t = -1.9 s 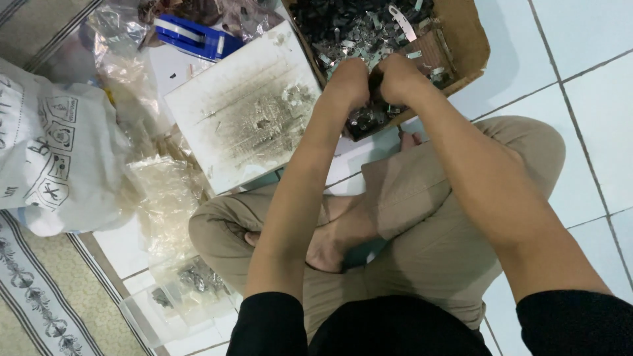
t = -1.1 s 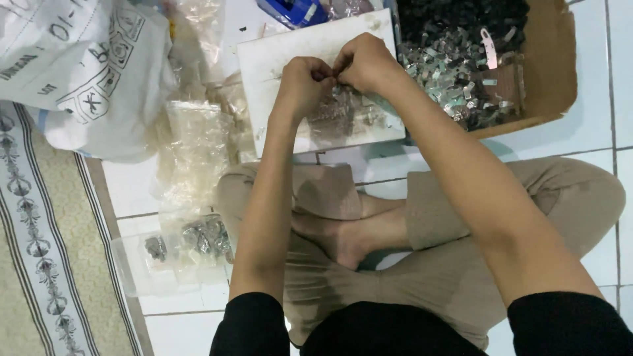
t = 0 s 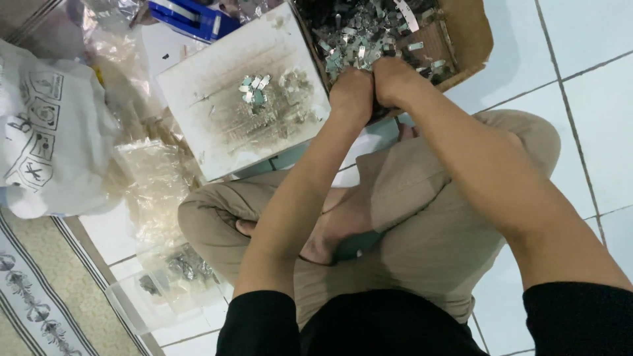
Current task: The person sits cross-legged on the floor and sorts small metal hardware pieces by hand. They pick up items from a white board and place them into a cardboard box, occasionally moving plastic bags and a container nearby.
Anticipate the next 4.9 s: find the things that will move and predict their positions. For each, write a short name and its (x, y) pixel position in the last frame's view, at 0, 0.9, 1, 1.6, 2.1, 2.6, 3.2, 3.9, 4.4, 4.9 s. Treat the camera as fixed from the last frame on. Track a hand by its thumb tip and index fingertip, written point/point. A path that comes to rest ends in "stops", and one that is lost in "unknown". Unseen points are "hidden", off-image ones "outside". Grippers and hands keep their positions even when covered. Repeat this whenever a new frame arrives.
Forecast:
handful of small silver metal pieces: hidden hidden hidden (284, 81) (242, 85) hidden hidden hidden hidden hidden
left hand: (356, 87)/(362, 86) (359, 81)/(358, 83) (348, 82)/(362, 82) (275, 75)/(284, 74) (234, 96)/(237, 81) (246, 117)/(236, 102) (339, 99)/(362, 85) (358, 86)/(361, 95) (362, 73)/(372, 82) (287, 85)/(291, 84)
right hand: (385, 91)/(384, 90) (382, 78)/(367, 71) (374, 82)/(364, 72) (292, 81)/(291, 73) (254, 80)/(245, 78) (259, 99)/(243, 74) (397, 74)/(382, 65) (382, 92)/(380, 91) (391, 84)/(382, 86) (301, 79)/(297, 74)

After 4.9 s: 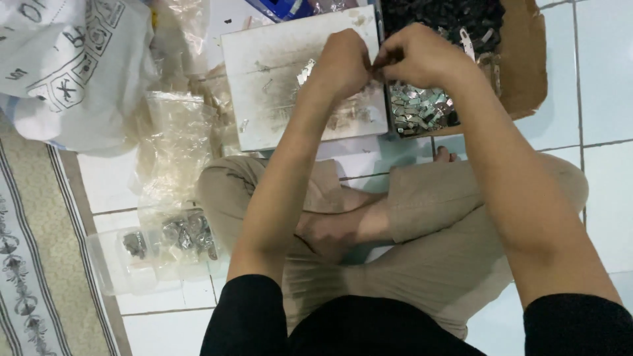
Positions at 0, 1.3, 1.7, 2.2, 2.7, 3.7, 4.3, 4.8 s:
left hand: (362, 77)/(365, 77) (398, 105)/(417, 102) (409, 95)/(412, 109) (410, 95)/(414, 111) (409, 97)/(414, 107) (334, 84)/(337, 79) (291, 99)/(279, 61) (293, 100)/(301, 63)
right hand: (381, 74)/(376, 70) (448, 106)/(431, 101) (429, 111)/(420, 110) (432, 110)/(429, 112) (430, 110)/(421, 104) (367, 92)/(367, 86) (326, 103)/(328, 51) (325, 95)/(312, 63)

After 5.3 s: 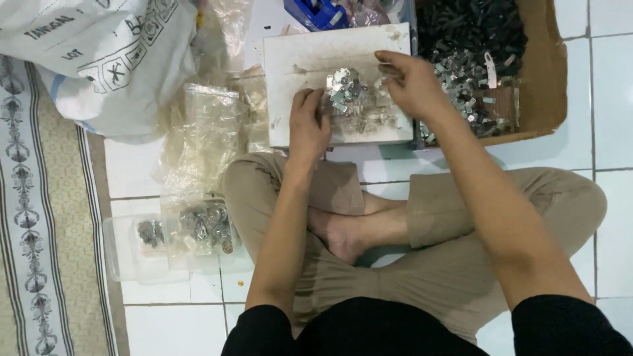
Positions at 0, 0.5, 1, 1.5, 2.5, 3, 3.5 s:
left hand: (323, 112)/(322, 89) (439, 119)/(438, 122) (437, 119)/(435, 123) (421, 101)/(429, 89) (255, 132)/(258, 129) (244, 127)/(249, 131) (229, 134)/(240, 135)
right hand: (387, 84)/(378, 53) (456, 126)/(448, 128) (454, 122)/(449, 128) (461, 81)/(462, 72) (366, 78)/(356, 71) (360, 79)/(359, 71) (367, 92)/(367, 85)

